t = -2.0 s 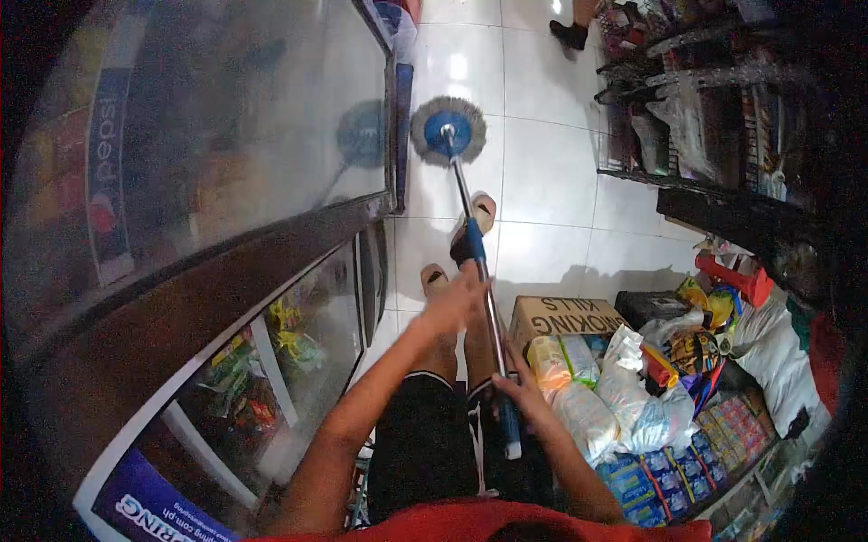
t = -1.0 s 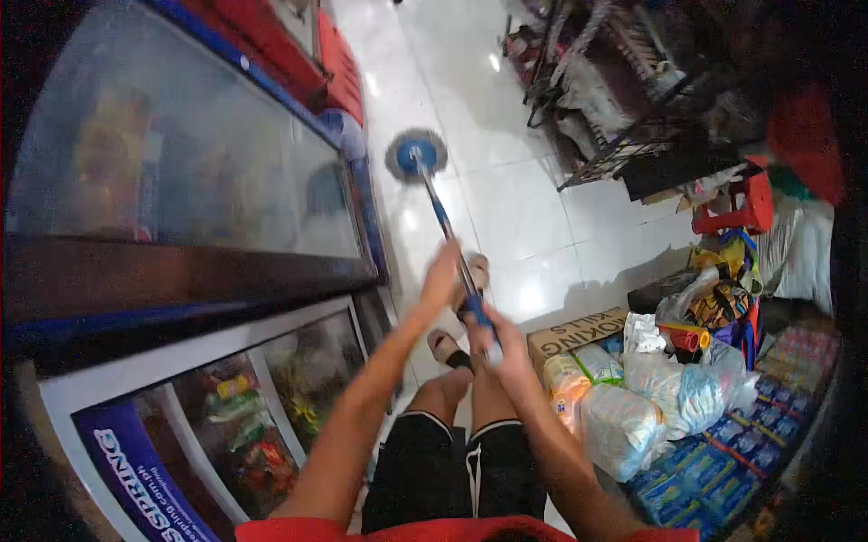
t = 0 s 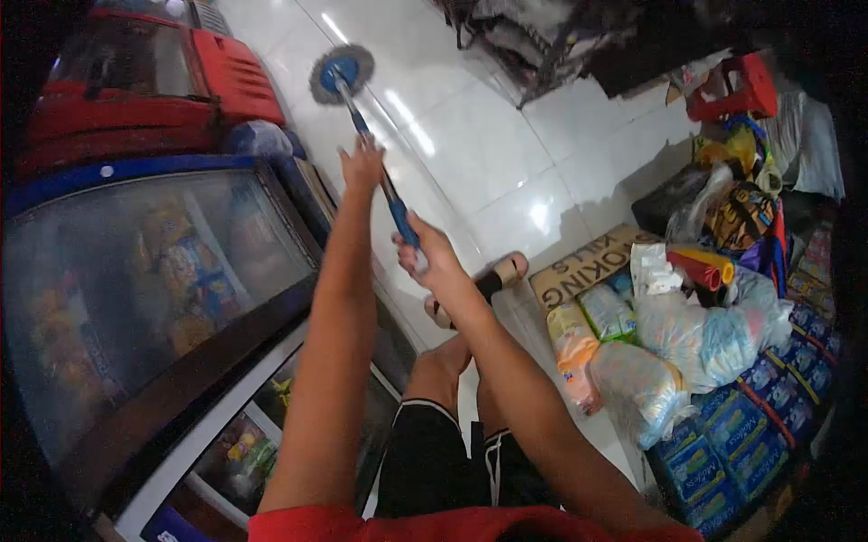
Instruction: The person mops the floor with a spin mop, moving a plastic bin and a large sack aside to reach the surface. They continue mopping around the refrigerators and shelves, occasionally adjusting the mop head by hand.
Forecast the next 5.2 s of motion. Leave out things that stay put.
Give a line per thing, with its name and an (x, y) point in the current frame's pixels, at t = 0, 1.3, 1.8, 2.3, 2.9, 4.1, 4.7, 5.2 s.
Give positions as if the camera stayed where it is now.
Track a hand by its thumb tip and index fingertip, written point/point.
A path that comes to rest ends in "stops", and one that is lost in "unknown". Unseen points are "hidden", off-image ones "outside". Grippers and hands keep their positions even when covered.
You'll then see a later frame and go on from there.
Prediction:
spin mop with blue head and metal handle: (362, 129) (490, 170) (580, 224) (607, 202) (610, 200) (605, 208) (615, 194) (633, 230)
left hand: (381, 155)/(380, 147) (497, 243)/(501, 242) (552, 299)/(547, 299) (571, 256)/(568, 255) (575, 248)/(572, 249) (564, 262)/(565, 260) (576, 249)/(573, 246) (585, 275)/(598, 270)
right hand: (413, 210)/(407, 230) (529, 340)/(513, 339) (542, 395)/(529, 395) (571, 343)/(560, 331) (568, 330)/(555, 320) (564, 352)/(546, 348) (575, 331)/(556, 328) (576, 362)/(562, 357)

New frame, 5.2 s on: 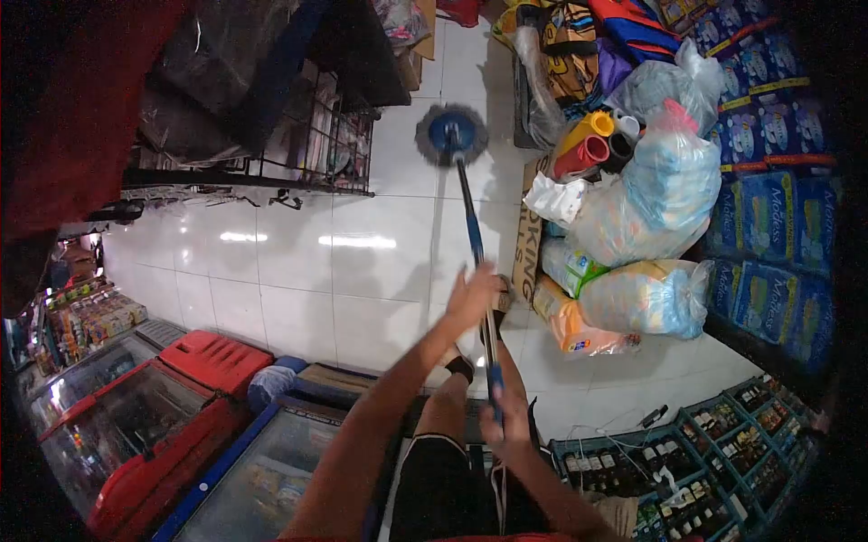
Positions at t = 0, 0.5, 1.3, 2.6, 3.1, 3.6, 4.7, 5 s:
spin mop with blue head and metal handle: (473, 233) (465, 85) (495, 114) (496, 286) (519, 439) (491, 310) (440, 341) (589, 369)
left hand: (490, 291)/(498, 274) (426, 226)/(430, 201) (492, 168)/(505, 150) (492, 349)/(502, 337) (518, 497)/(520, 492) (489, 333)/(496, 321) (465, 355)/(464, 348) (620, 380)/(616, 379)
right hand: (503, 392)/(493, 395) (485, 148)/(481, 157) (501, 191)/(494, 199) (502, 421)/(491, 430) outside (528, 442)/(518, 433) (538, 422)/(535, 409) (692, 416)/(690, 419)

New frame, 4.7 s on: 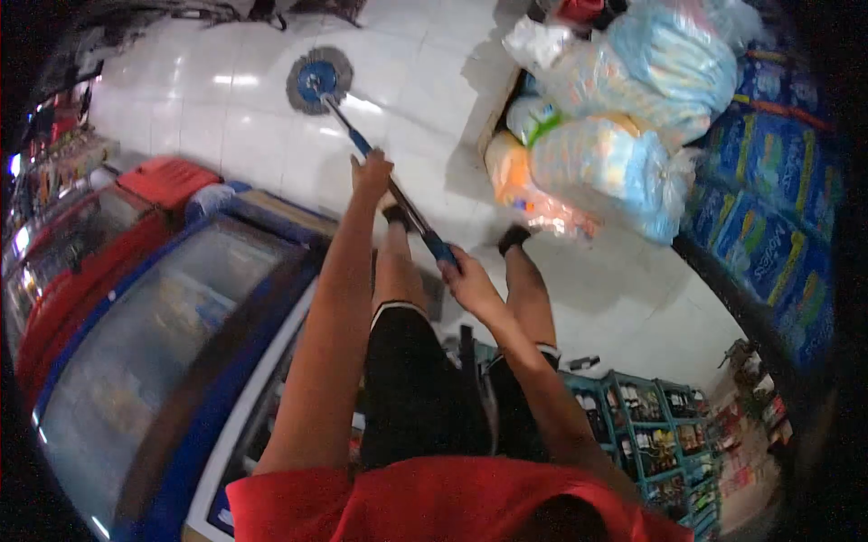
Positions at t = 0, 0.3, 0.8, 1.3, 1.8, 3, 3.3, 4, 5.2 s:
spin mop with blue head and metal handle: (361, 142) (525, 244) (470, 248) (430, 274) (485, 315) (473, 333) (475, 341) (599, 354) (620, 321)
left hand: (391, 179)/(392, 171) (558, 277)/(555, 275) (506, 261)/(502, 256) (481, 284)/(476, 281) (539, 333)/(535, 332) (519, 332)/(520, 331) (514, 336)/(512, 333) (635, 370)/(637, 362) (649, 349)/(647, 349)
right hand: (440, 265)/(443, 252) (630, 357)/(626, 361) (578, 331)/(576, 337) (532, 343)/(527, 324) (583, 394)/(584, 378) (566, 395)/(567, 376) (562, 386)/(559, 371) (671, 420)/(673, 402) (678, 406)/(679, 404)

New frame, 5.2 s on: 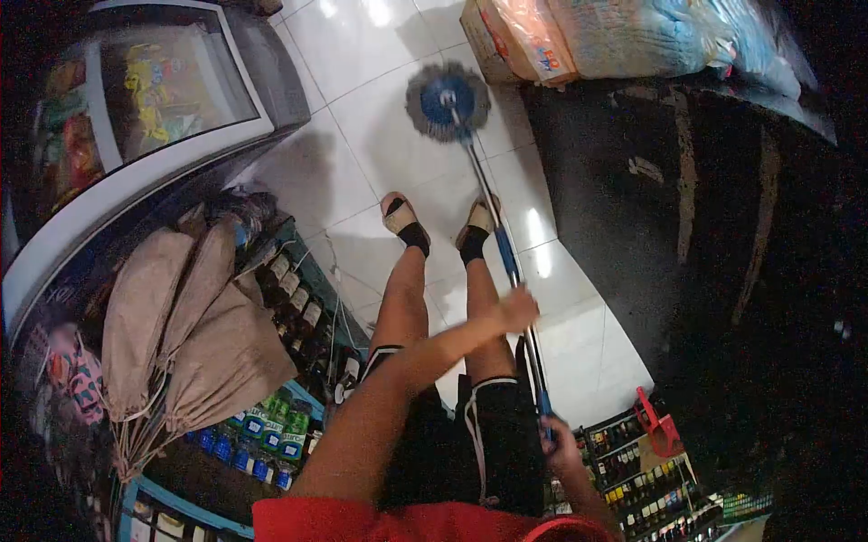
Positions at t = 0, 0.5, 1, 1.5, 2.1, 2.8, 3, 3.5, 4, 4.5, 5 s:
spin mop with blue head and metal handle: (505, 251) (469, 117) (526, 275) (417, 96) (525, 293) (509, 245) (543, 245) (553, 248) (565, 250) (556, 246) (545, 247)
clear plastic bag of colorful items: (250, 213) (250, 213) (250, 213) (250, 213) (250, 213) (249, 210) (248, 209) (244, 224) (245, 226) (252, 216) (273, 208)
left hand: (523, 321)/(519, 319) (479, 174)/(482, 163) (546, 332)/(544, 327) (421, 132)/(420, 123) (520, 283)/(523, 257) (227, 206)/(224, 200) (228, 220)/(224, 214) (223, 237)/(220, 233) (225, 239)/(222, 238) (224, 237)/(222, 237) (249, 249)/(248, 250)
right hand: (546, 423)/(545, 422) (516, 290)/(512, 289) (572, 427)/(567, 424) (478, 250)/(468, 250) (607, 415)/(597, 427) (581, 369)/(607, 387) (603, 338)/(616, 344) (612, 337)/(621, 338) (624, 334)/(633, 333) (616, 335)/(625, 331) (607, 331)/(616, 322)

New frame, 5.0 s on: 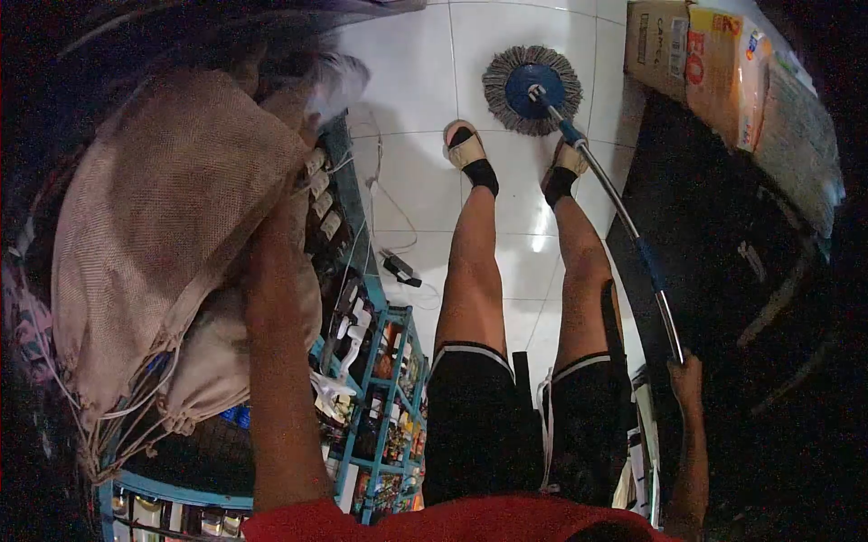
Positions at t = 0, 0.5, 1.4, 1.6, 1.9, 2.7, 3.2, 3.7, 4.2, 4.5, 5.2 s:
spin mop with blue head and metal handle: (647, 260) (630, 177) (454, 106) (541, 133) (442, 99) (470, 78) (430, 64) (391, 62) (504, 89) (424, 95) (569, 143)
clear plastic bag of colorful items: (330, 84) (379, 152) (385, 190) (385, 188) (388, 187) (392, 186) (390, 186) (393, 185) (390, 185) stops
left hand: (303, 125)/(299, 125) (399, 247)/(398, 244) (434, 269)/(433, 268) (432, 269)/(432, 268) (440, 267)/(439, 266) (439, 265)/(438, 265) (436, 264)/(435, 265) (436, 264)/(434, 264) (437, 265)/(436, 267) (440, 263)/(437, 267) (439, 255)/(435, 258)
right hand: (673, 363)/(679, 357) (700, 267)/(706, 257) (545, 145)/(554, 131) (638, 202)/(647, 186) (529, 138)/(547, 134) (573, 116)/(584, 106) (529, 88)/(525, 80) (434, 69)/(459, 66) (598, 122)/(617, 122) (492, 116)/(508, 114) (653, 211)/(662, 205)

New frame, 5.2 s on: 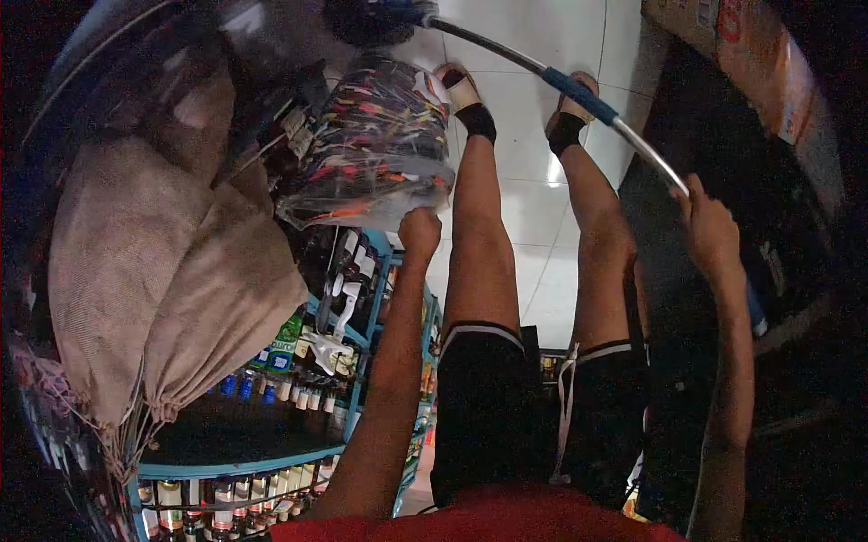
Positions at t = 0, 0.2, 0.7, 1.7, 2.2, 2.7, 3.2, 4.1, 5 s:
spin mop with blue head and metal handle: (579, 95) (525, 81) (382, 25) (705, 146) (705, 146) (705, 146) (705, 146) (646, 95) (565, 263)
clear plastic bag of colorful items: (373, 144) (366, 141) (329, 121) (345, 134) (325, 89) (261, 64) (254, 51) (277, 26) (277, 26)
left hand: (430, 216)/(426, 218) (424, 215)/(422, 211) (390, 204)/(392, 205) (415, 217)/(414, 215) (355, 187)/(356, 191) (257, 121)/(259, 118) (239, 88)/(234, 87) (433, 97)/(427, 47) (555, 245)/(559, 231)
right hand: (678, 193)/(689, 185) (632, 169)/(645, 163) (482, 57)/(506, 50) (669, 207)/(674, 162) (399, 68)/(428, 74) (274, 37)/(289, 23) (293, 68)/(289, 56) (741, 224)/(743, 188) (606, 388)/(606, 362)

